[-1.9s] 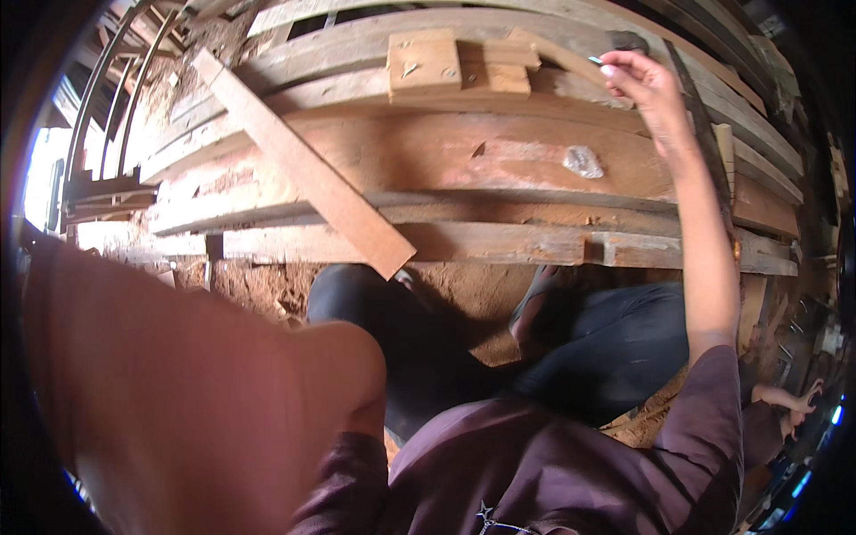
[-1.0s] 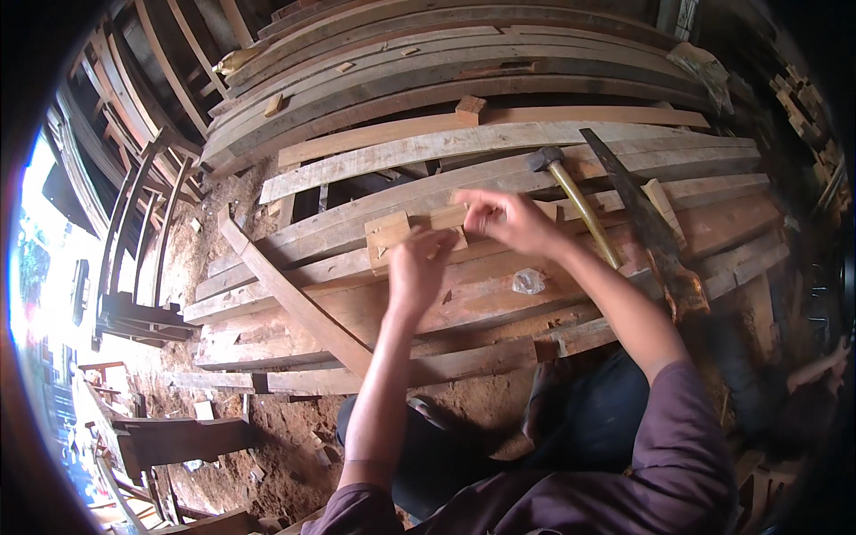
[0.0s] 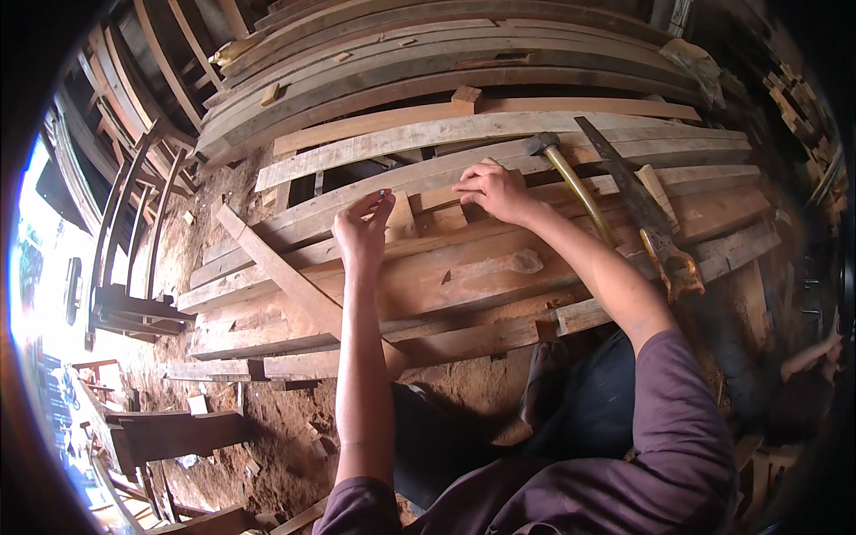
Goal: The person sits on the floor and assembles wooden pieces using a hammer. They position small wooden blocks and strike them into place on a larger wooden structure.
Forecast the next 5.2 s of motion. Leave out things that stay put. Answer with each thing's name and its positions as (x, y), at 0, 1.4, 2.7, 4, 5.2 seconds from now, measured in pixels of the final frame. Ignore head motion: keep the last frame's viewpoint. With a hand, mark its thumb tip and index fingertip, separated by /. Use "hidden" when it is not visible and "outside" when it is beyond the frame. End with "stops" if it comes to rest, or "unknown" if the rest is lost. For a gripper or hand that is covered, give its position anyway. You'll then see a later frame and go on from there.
left hand: (391, 196)/(383, 192) (394, 201)/(388, 195) (410, 199)/(406, 195) stops
right hand: (462, 200)/(456, 191) (462, 200)/(453, 193) (552, 175)/(553, 152) (569, 193)/(576, 168) (579, 185)/(584, 159)

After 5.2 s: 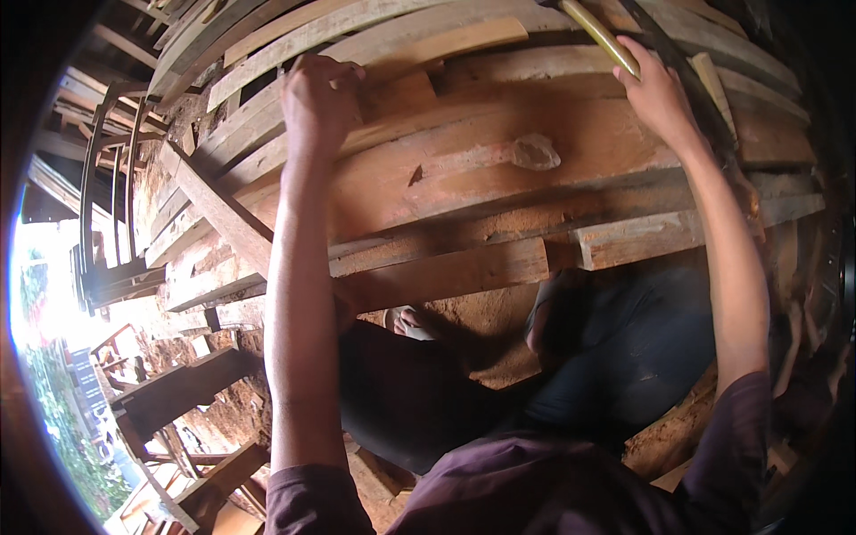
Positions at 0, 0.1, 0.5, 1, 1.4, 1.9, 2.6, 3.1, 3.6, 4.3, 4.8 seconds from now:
hammer with yellow handle: (605, 40) (607, 45) (477, 58) (440, 76) (444, 69) (448, 64) (446, 74) (442, 78) (442, 81) (452, 62) (514, 36)
metal nail: hidden hidden hidden (363, 75) hidden hidden (373, 68) hidden hidden (376, 69) (370, 58)
left hand: (355, 73)/(354, 72) (360, 74)/(356, 72) (370, 74)/(363, 71) (375, 73)/(367, 66) (374, 75)/(366, 68) (371, 73)/(367, 67) (373, 73)/(364, 66) (372, 74)/(365, 68) (374, 72)/(367, 69) (373, 74)/(364, 68) (388, 78)/(355, 56)
right hand: (613, 57)/(619, 26) (609, 60)/(613, 36) (514, 110)/(488, 31) (484, 124)/(440, 54) (500, 125)/(449, 54) (499, 120)/(450, 51) (494, 127)/(442, 60) (491, 128)/(444, 58) (492, 124)/(440, 60) (504, 120)/(455, 54) (538, 88)/(515, 23)

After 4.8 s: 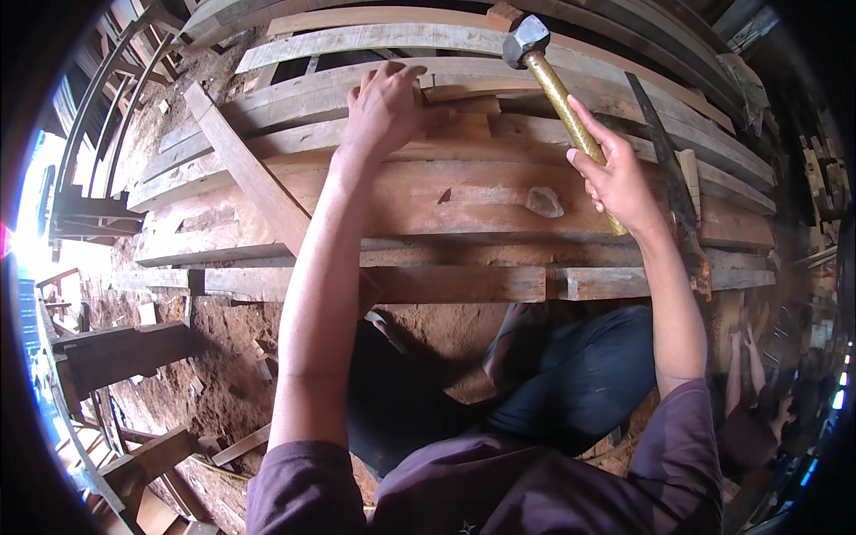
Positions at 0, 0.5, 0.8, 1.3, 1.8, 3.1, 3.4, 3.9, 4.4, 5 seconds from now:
hammer with yellow handle: (562, 110) (578, 103) (609, 120) (596, 119) (588, 120) hidden (610, 126) stops
thin wooden strip: (479, 91) (477, 85) (475, 83) (476, 77) (489, 88) (571, 78) (580, 102) (586, 104) (511, 31) (506, 100)
metal nail: (433, 83) (434, 82) hidden hidden hidden (516, 49) hidden hidden hidden hidden
left hand: (444, 105)/(420, 75) (432, 100)/(426, 90) (430, 105)/(426, 99) (425, 108)/(423, 78) (437, 113)/(433, 94) (520, 92)/(510, 10) (588, 135)/(568, 35) (599, 142)/(587, 70) (514, 65)/(476, 47) (505, 113)/(497, 89)
right hand: (568, 154)/(566, 100) (581, 141)/(587, 88) (607, 148)/(619, 110) (604, 158)/(609, 119) (595, 156)/(600, 115) (580, 109)/(593, 56) (606, 105)/(578, 70) (602, 112)/(582, 88) (671, 103)/(665, 92) (621, 119)/(614, 110)

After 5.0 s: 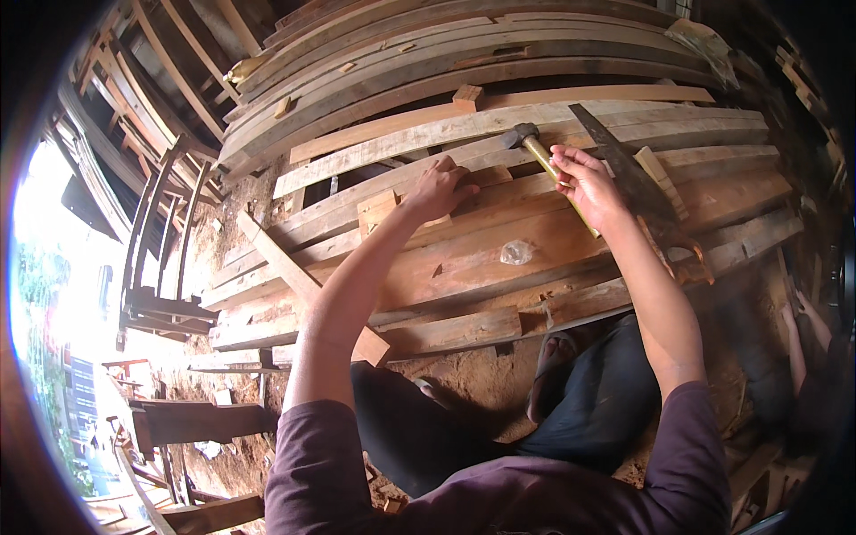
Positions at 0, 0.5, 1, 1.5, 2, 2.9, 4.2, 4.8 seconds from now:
hammer with yellow handle: (550, 166) (550, 166) (550, 166) (550, 166) (550, 166) (550, 166) (549, 153) (460, 198)
thin wooden strip: (471, 179) (462, 183) (439, 193) (441, 192) (457, 186) (461, 185) (456, 186) (450, 190)
metal nail: hidden hidden (446, 176) (429, 184) (413, 193) (411, 194) hidden (415, 192)
left hand: (474, 190)/(466, 172) (429, 190)/(424, 174) (415, 206)/(415, 204) (418, 206)/(418, 209) (414, 206)/(413, 203) (407, 207)/(406, 196) (413, 196)/(412, 198) (414, 196)/(412, 198)
right hand: (556, 156)/(551, 151) (544, 167)/(541, 167) (447, 173)/(449, 174) (429, 184)/(429, 179) (416, 190)/(414, 186) (414, 190)/(409, 187) (554, 190)/(548, 174) (482, 235)/(471, 194)

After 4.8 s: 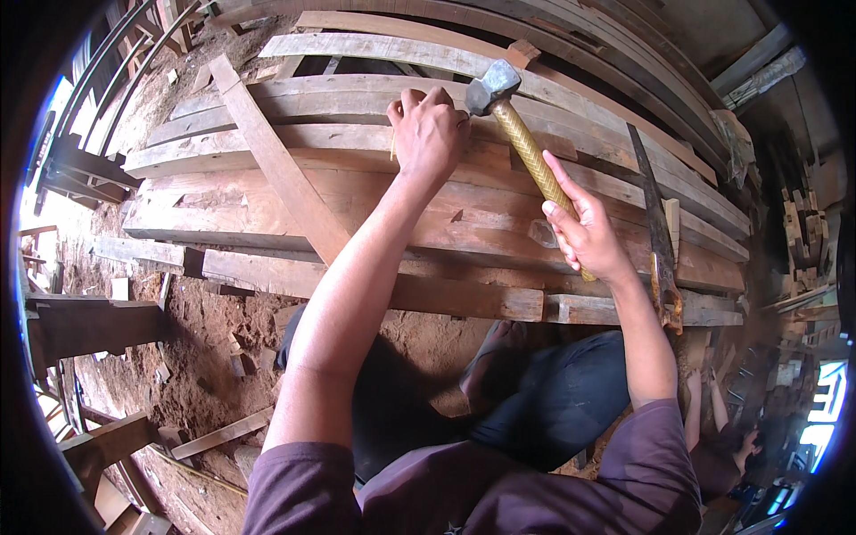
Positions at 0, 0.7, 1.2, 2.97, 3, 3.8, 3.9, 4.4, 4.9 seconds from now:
hammer with yellow handle: (528, 154) (530, 160) (541, 149) (559, 158) (559, 156) (564, 157) (554, 158) (538, 149) (588, 134)
left hand: (462, 121)/(456, 121) (461, 119)/(455, 118) (462, 121)/(452, 117) (462, 136)/(452, 121) (461, 137)/(451, 121) (462, 133)/(453, 108) (462, 132)/(455, 103) (463, 130)/(455, 101) (450, 169)/(465, 91)
right hand: (546, 208)/(545, 158) (549, 213)/(545, 164) (553, 207)/(551, 157) (566, 210)/(567, 160) (567, 208)/(569, 159) (569, 209)/(569, 161) (561, 212)/(560, 162) (553, 203)/(553, 153) (589, 177)/(600, 140)

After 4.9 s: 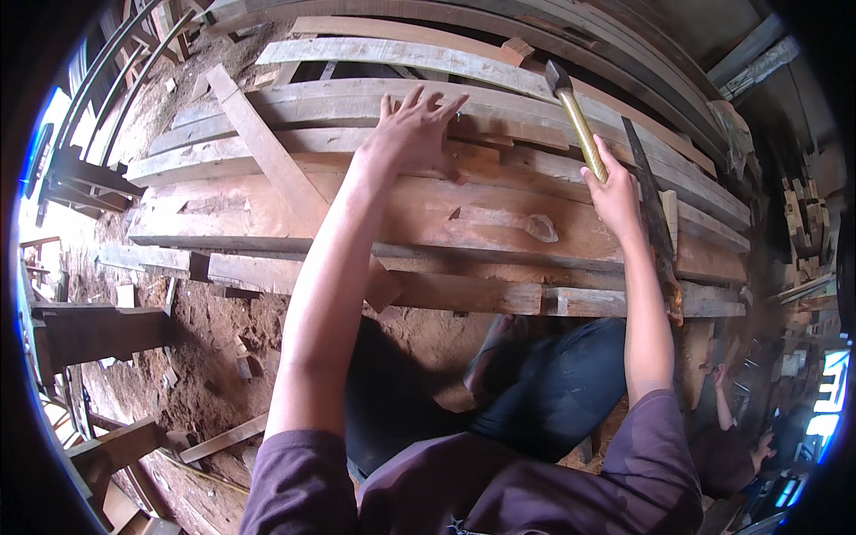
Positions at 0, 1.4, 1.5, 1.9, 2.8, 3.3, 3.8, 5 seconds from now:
hammer with yellow handle: (580, 128) (596, 155) stops
thin wooden strip: (500, 128) (500, 133) (500, 130) (503, 135) (499, 133) (553, 137) (567, 139) (567, 139)
nailed wooden block assembly: (457, 155) (450, 153) (457, 145) (454, 150) (436, 141) (448, 130) (458, 123) (458, 96)
metal nail: (457, 120) (464, 124) (466, 120) (460, 122) (513, 111) (512, 112) hidden hidden
left hand: (447, 168)/(459, 92) (441, 168)/(455, 99) (442, 164)/(454, 94) (435, 171)/(456, 93) (417, 117)/(387, 126) (429, 110)/(403, 121) (440, 86)/(415, 88) (396, 148)/(398, 77)
right hand: (584, 171)/(594, 135) (522, 148)/(514, 124) (524, 148)/(515, 124) (525, 147)/(518, 123) (505, 139)/(505, 114) (482, 154)/(493, 117) (480, 166)/(491, 94) (480, 130)/(486, 85)

